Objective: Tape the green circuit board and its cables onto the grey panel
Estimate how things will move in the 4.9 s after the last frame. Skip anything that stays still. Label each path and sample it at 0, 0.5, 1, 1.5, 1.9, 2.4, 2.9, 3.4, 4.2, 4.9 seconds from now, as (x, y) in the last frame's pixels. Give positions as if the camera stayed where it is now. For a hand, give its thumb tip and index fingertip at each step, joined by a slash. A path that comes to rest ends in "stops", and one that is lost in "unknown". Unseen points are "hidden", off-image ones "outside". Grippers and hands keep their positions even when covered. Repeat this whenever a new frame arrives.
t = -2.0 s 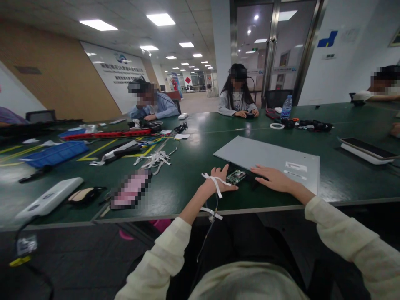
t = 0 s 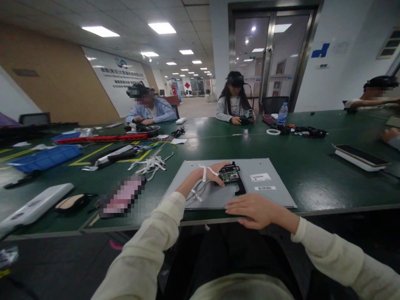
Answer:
green circuit board in black bracket with cables: (223, 175) (226, 177) (227, 180) stops
white tape strip: (190, 200) (197, 197) (197, 197) (197, 197) (196, 197) (192, 188) (192, 184) (196, 187) (197, 180) (200, 179)
white tape strip: (179, 186) (179, 190) (170, 214) (159, 227) (173, 214) (175, 209) (173, 204) (174, 201) (168, 189) (183, 223)
white tape strip: (184, 178) (183, 182) (175, 204) (166, 215) (178, 209) (180, 205) (177, 202) (177, 197) (168, 204) (193, 224)
right hand: (241, 223)/(227, 215) (238, 198)/(233, 186) (241, 199)/(235, 193) (241, 202)/(238, 198) (241, 201)/(238, 199) (241, 201)/(239, 198) (240, 200)/(239, 198) (241, 200)/(239, 198) (233, 193)/(230, 194) (205, 184)/(206, 185)

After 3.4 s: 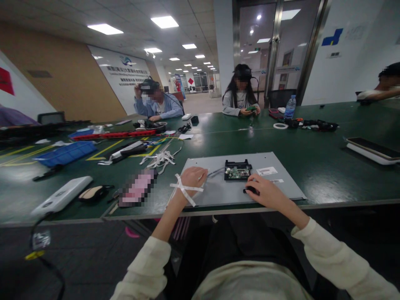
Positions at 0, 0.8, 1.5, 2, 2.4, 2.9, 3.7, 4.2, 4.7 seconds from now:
white tape strip: (204, 178) (206, 171) (208, 171) (209, 162) (207, 175) (202, 179) stops
white tape strip: (184, 191) (179, 179) (194, 211) (181, 205) (183, 205) (183, 205) (187, 202) stops
white tape strip: (188, 187) (180, 193) (204, 212) (184, 198) (185, 200) (185, 199) (191, 196) stops
left hand: (206, 174)/(208, 174) (203, 162)/(205, 164) (218, 186)/(222, 185) (203, 187)/(204, 179) (199, 186)/(205, 182) (199, 187)/(204, 180) (199, 185)/(205, 176) (200, 185)/(205, 176) (197, 186)/(204, 175)
right hand: (249, 191)/(247, 189) (242, 184)/(239, 185) (215, 175)/(215, 176) (213, 168)/(210, 166) (209, 175)/(206, 165) (208, 180)/(201, 181) (207, 181)/(204, 178) (244, 183)/(244, 170) (242, 181)/(242, 170)

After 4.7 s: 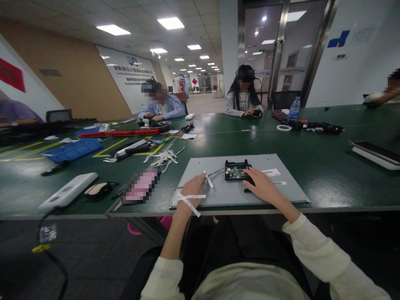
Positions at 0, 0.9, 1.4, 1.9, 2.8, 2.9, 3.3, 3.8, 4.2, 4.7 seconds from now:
white tape strip: (189, 204) (188, 205) (194, 200) (194, 199) (213, 188) (216, 185) (220, 187) (246, 182) (252, 177) (245, 162)
white tape strip: (193, 197) (193, 198) (196, 192) (196, 192) (216, 183) (219, 182) (227, 190) (208, 186) (217, 182) (223, 160)
left hand: (199, 185)/(207, 175) (198, 189)/(208, 176) (208, 183)/(207, 175) (212, 187)/(207, 174) (226, 168)/(226, 161) (229, 166)/(228, 160) (235, 172)/(236, 169) (225, 168)/(228, 167) (245, 174)/(243, 183) (239, 158)/(237, 160)
right hand: (245, 181)/(244, 171) (247, 183)/(245, 172) (247, 183)/(245, 172) (247, 182)/(245, 171) (245, 182)/(240, 185) (236, 189)/(231, 196) (236, 203)/(236, 218) (260, 185)/(264, 197) (259, 176)/(267, 187) (253, 163)/(257, 173)

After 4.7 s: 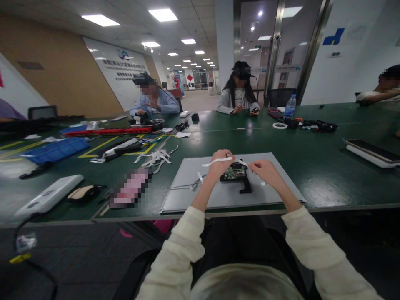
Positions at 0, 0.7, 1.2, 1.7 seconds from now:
white tape strip: (217, 161) (225, 159) stops

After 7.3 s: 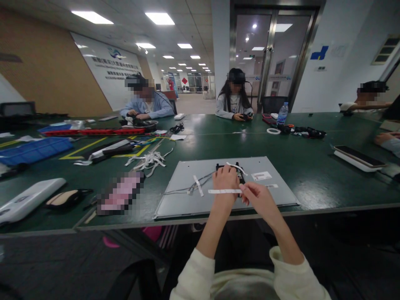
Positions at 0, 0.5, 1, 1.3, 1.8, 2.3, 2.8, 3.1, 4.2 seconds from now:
white tape strip: (225, 192) (245, 177) (245, 182) (245, 185) (245, 185) (245, 186) (242, 188) stops
left hand: (235, 175)/(235, 175) (227, 172)/(235, 173) (238, 183)/(238, 178) (239, 185)/(238, 181) (240, 187)/(238, 183) (231, 187)/(231, 185) (230, 187)/(231, 185) (231, 187)/(232, 185) (237, 167)/(236, 171)
right hand: (242, 186)/(241, 195) (260, 176)/(261, 185) (249, 179)/(252, 186) (250, 181)/(253, 187) (250, 183)/(254, 188) (256, 184)/(257, 181) (248, 177)/(244, 168) (244, 176)/(243, 166) (242, 178)/(241, 170)

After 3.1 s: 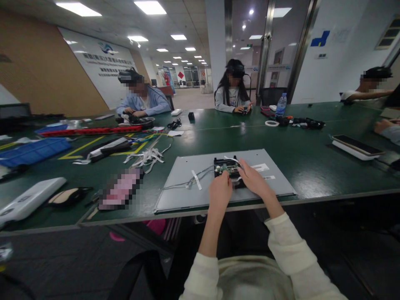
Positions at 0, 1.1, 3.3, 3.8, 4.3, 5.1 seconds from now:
left hand: (228, 180)/(228, 179) (234, 161)/(232, 164) (233, 163)/(231, 166) (233, 163)/(232, 166) (230, 163)/(231, 164) (217, 168)/(220, 168)

